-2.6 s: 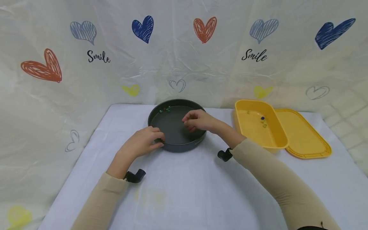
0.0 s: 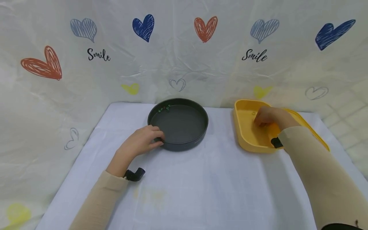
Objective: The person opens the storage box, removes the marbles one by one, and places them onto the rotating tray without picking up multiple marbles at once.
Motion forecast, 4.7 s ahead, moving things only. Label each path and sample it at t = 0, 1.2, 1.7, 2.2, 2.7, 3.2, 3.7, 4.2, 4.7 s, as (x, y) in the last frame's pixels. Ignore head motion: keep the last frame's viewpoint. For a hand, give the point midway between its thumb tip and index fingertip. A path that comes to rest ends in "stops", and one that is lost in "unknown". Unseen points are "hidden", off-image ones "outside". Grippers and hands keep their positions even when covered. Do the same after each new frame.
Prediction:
blue marble: hidden (233, 109) (222, 109) (215, 110) (208, 114) (201, 117) (195, 120) (188, 123) (185, 127)
right hand: (262, 125) (238, 105) (227, 106) (217, 108) (210, 111) (203, 115) (197, 117) (192, 121) (187, 125)

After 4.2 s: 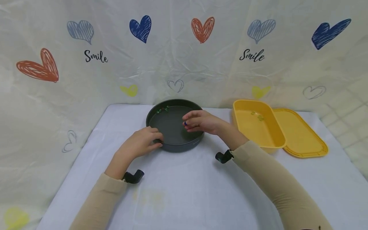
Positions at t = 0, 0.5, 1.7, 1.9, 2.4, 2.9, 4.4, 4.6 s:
blue marble: (185, 124) (182, 128) (168, 113) (166, 111) stops
right hand: (190, 122) (185, 126) (183, 134) (187, 128) (216, 108) (241, 104) (253, 116) (254, 114)

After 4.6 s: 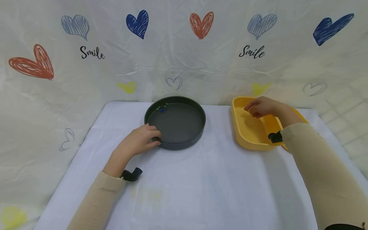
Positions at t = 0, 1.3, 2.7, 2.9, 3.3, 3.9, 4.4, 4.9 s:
yellow-green glass marble: hidden hidden (202, 115) (199, 115) (190, 117) (182, 120) (179, 126) (156, 110)
right hand: (253, 111) (234, 109) (206, 111) (204, 111) (194, 114) (185, 118) (184, 125) (184, 125)

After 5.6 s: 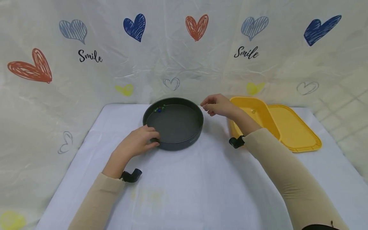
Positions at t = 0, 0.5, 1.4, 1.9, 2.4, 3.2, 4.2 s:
yellow-green glass marble: hidden hidden hidden (238, 130) hidden hidden (202, 115)
right hand: (208, 107) (233, 104) (243, 119) (241, 125) (241, 127) (243, 114) (205, 110)

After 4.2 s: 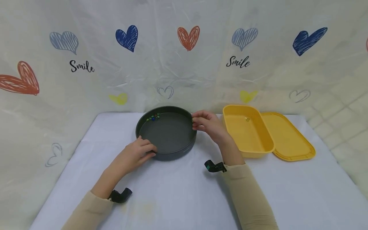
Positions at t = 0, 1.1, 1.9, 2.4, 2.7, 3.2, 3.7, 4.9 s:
yellow-green glass marble: (194, 125) (182, 129) hidden hidden hidden (145, 122) stops
right hand: (198, 118) (185, 128) (182, 135) (182, 136) (182, 135) (193, 124) (224, 115) (244, 120)

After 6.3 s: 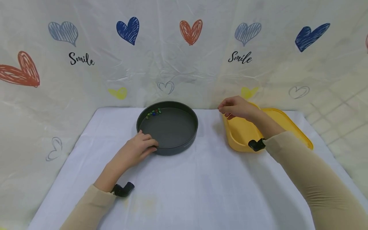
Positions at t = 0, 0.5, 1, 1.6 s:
clear yellowish glass marble: (220, 110) (202, 114) (184, 121) (172, 131)
right hand: (224, 110) (207, 115) (189, 121) (177, 131)

